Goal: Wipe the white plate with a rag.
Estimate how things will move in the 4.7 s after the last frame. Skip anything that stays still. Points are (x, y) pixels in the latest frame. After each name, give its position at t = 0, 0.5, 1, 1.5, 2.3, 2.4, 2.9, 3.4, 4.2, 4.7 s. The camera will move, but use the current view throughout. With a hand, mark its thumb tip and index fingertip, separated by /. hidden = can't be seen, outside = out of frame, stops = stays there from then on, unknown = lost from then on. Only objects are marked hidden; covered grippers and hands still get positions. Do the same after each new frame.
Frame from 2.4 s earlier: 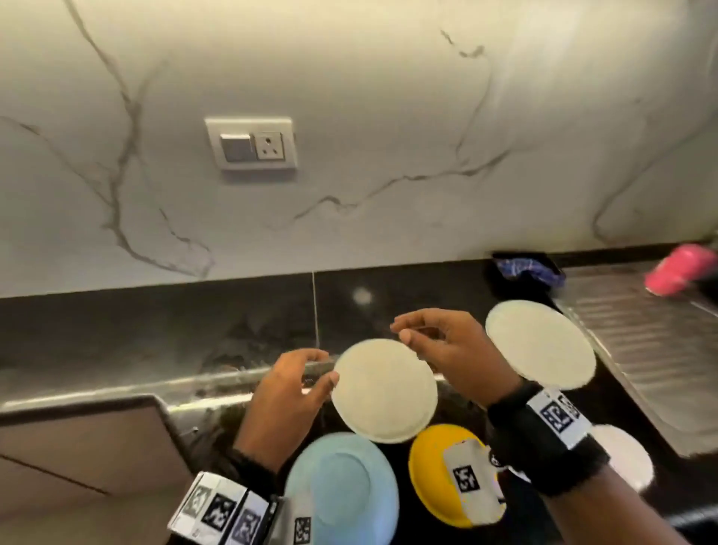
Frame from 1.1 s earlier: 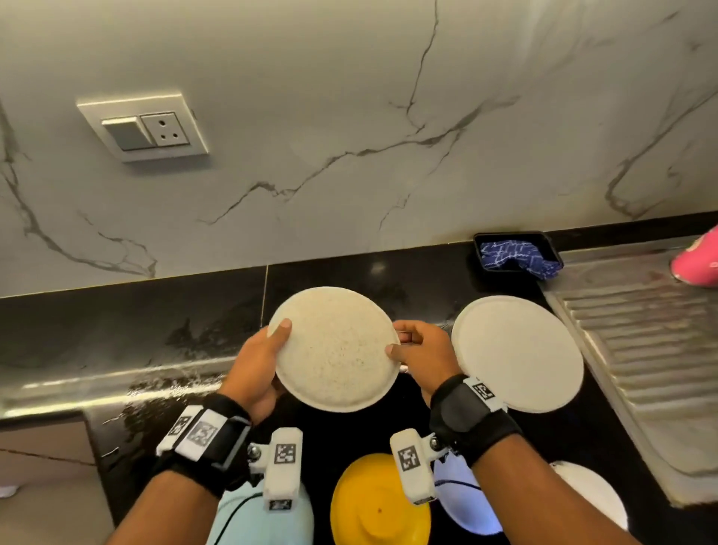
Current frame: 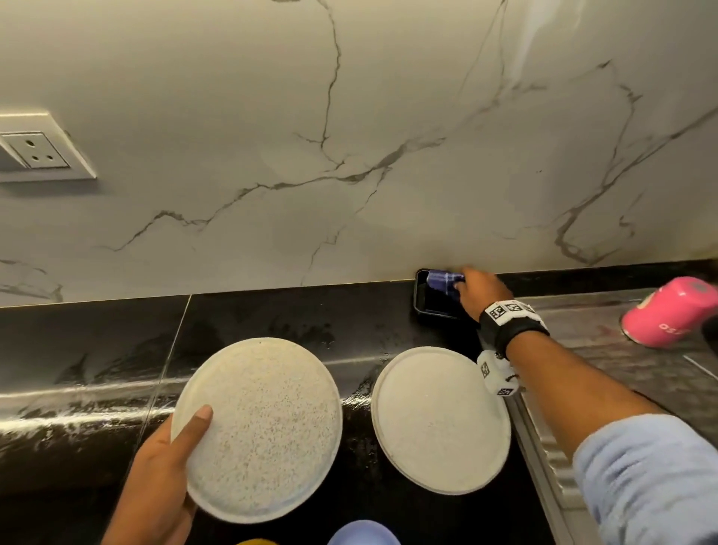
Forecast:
white speckled plate: (258, 429) (216, 430) outside outside outside outside outside outside (8, 448) (54, 406)
blue checked rag: (444, 283) (393, 362) (69, 409) (69, 320) (130, 293) (95, 307) (29, 371) (21, 409) (73, 362) (99, 434)
left hand: (210, 407)/(222, 398) (147, 416)/(177, 390) outside/(55, 408) outside/(25, 383) outside/(25, 383) outside/(31, 380) outside/(31, 355) outside/(33, 364) outside/(56, 337) outside/(93, 361)
right hand: (462, 283)/(462, 282) (415, 334)/(390, 320) (97, 466)/(33, 394) (97, 349)/(71, 275) (160, 327)/(125, 253) (127, 346)/(88, 270) (64, 407)/outside (64, 442)/outside (115, 404)/(44, 340) (158, 471)/(29, 458)

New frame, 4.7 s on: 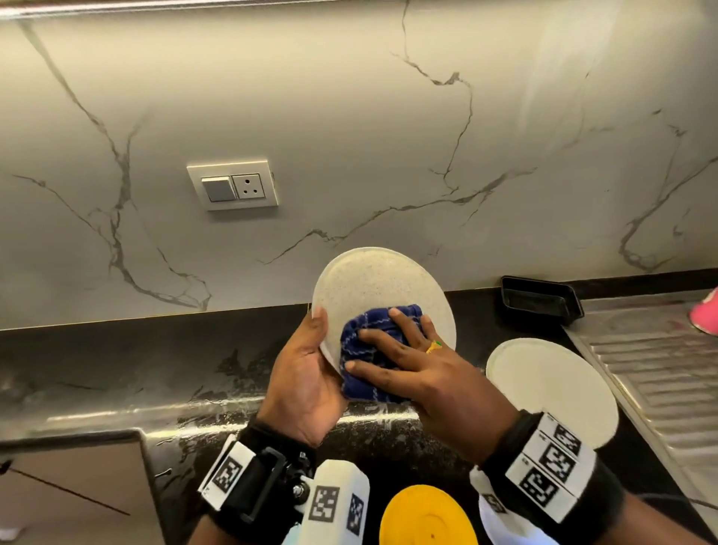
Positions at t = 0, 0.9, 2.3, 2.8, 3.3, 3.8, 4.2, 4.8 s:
white speckled plate: (384, 316) (366, 328) (368, 363) (361, 378) (362, 374) (357, 366) (363, 357) (361, 353)
blue checked rag: (377, 351) (428, 328) (396, 295) (359, 294) (359, 289) (398, 292) (379, 275) (392, 286)
left hand: (318, 306)/(367, 304) (289, 301)/(321, 280) (301, 307)/(339, 320) (315, 320)/(350, 336) (318, 327)/(344, 342) (304, 327)/(324, 357) (317, 315)/(323, 353) (319, 305)/(324, 348)
right hand: (401, 385)/(352, 357) (449, 354)/(415, 315) (415, 326)/(392, 276) (374, 331)/(343, 286) (387, 324)/(354, 276) (420, 319)/(392, 273) (406, 308)/(379, 259) (418, 316)/(393, 272)

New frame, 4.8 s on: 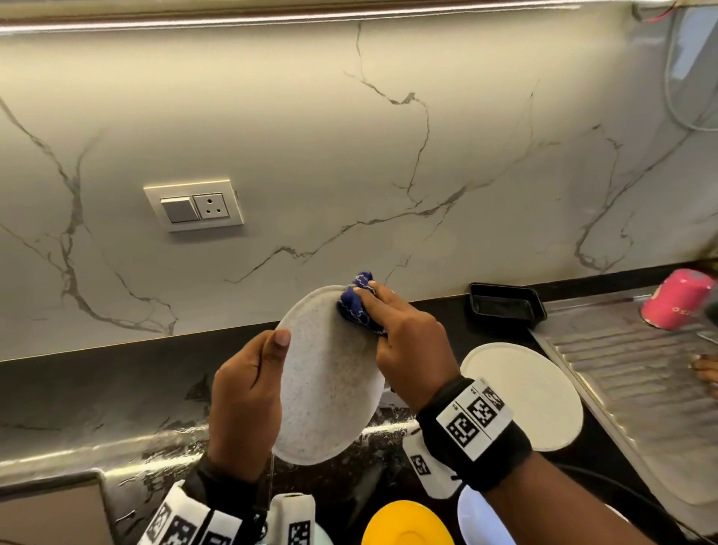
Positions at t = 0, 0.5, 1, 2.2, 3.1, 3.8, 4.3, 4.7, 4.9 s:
white speckled plate: (326, 375) (331, 368) (335, 365) (290, 327) (314, 353) (325, 379) (341, 352) (306, 350) (323, 346)
blue checked rag: (358, 303) (370, 305) (386, 295) (381, 341) (312, 348) (339, 353) (314, 386) (391, 360) (406, 382)
left hand: (280, 329)/(289, 373) (277, 327)/(291, 360) (261, 329)/(282, 357) (203, 343)/(228, 319) (245, 336)/(277, 322) (248, 353)/(284, 339) (260, 342)/(311, 348) (232, 348)/(257, 335) (283, 359)/(306, 350)
right hand: (384, 333)/(358, 290) (396, 333)/(367, 286) (406, 320)/(381, 276) (395, 367)/(382, 318) (319, 379)/(280, 342) (359, 380)/(313, 345) (327, 428)/(274, 402) (410, 384)/(370, 357) (417, 357)/(402, 338)

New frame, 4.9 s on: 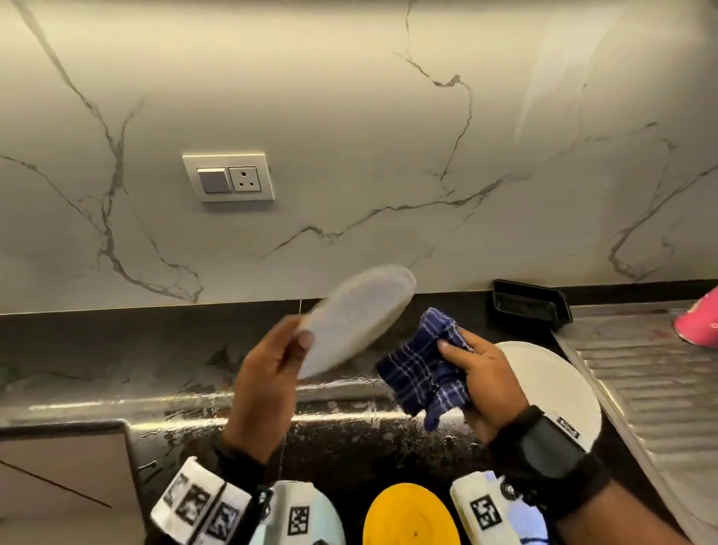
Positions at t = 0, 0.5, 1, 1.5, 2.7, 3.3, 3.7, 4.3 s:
white speckled plate: (350, 321) (362, 360) (348, 400) (342, 383) (347, 361) (324, 350) (337, 366) (347, 369)
blue checked rag: (426, 367) (452, 399) (444, 419) (345, 336) (343, 306) (385, 343) (316, 316) (370, 315)
left hand: (311, 330)/(333, 323) (314, 401)/(311, 333) (268, 377)/(305, 375) (286, 352)/(314, 329) (283, 314)/(315, 305) (258, 317)/(287, 313) (277, 315)/(303, 311) (301, 323)/(324, 332)
right hand: (440, 344)/(426, 324) (440, 374)/(430, 348) (428, 399)/(424, 372) (347, 377)/(322, 329) (356, 340)/(322, 304) (398, 382)/(367, 355) (328, 351)/(293, 321) (374, 323)/(359, 293)

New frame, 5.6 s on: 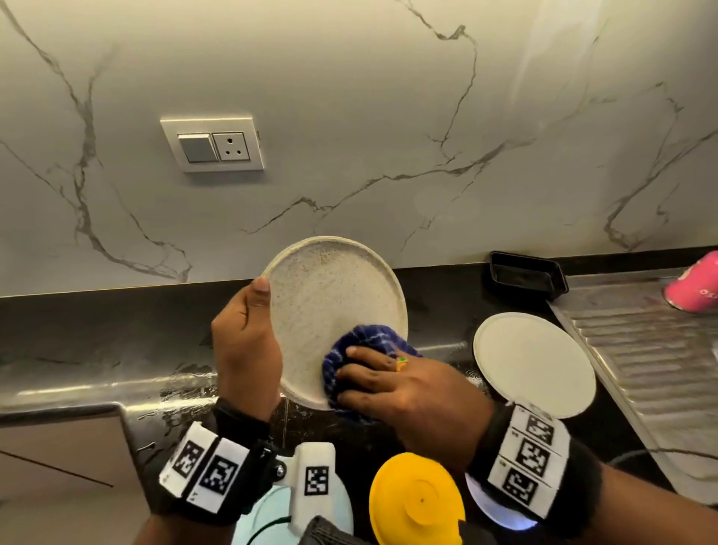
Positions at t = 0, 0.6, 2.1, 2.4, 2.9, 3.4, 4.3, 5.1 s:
white speckled plate: (333, 321) (323, 310) (352, 335) (360, 342) (347, 324) (379, 360) (414, 338) (408, 318)
blue checked rag: (361, 365) (408, 305) (326, 322) (391, 311) (392, 328) (356, 294) (457, 366) (469, 308)
left hand: (257, 279)/(287, 298) (259, 270)/(280, 286) (277, 282)/(310, 295) (295, 296)/(323, 303) (274, 274)/(301, 298) (310, 287)/(342, 310) (346, 290)/(361, 310) (345, 279)/(363, 289)
right hand: (379, 403)/(341, 397) (410, 334)/(382, 313) (332, 364)/(295, 333) (404, 332)/(376, 299) (408, 367)/(377, 338) (377, 324)/(336, 293) (468, 405)/(440, 401) (487, 343)/(456, 312)

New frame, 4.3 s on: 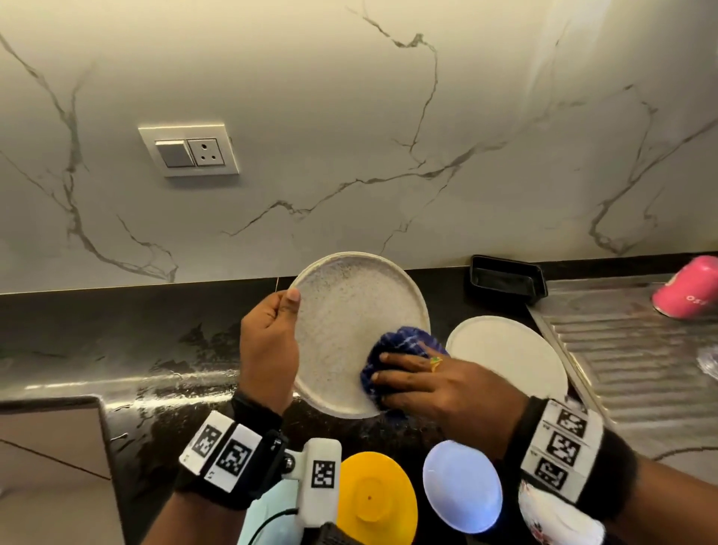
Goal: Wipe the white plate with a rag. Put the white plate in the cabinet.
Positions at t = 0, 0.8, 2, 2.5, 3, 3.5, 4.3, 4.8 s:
white speckled plate: (357, 335) (351, 316) (407, 353) (401, 325) (472, 189) hidden outside outside
blue checked rag: (399, 364) (422, 307) (505, 267) (493, 267) hidden hidden hidden hidden
left hand: (289, 287)/(308, 307) (286, 277)/(307, 286) (353, 302)/(371, 317) (355, 284)/(362, 288) (384, 194)/(390, 186) outside outside outside
right hand: (406, 402)/(382, 398) (438, 343)/(408, 312) (518, 265)/(495, 254) (488, 266)/(482, 257) (649, 76)/(576, 59) unknown

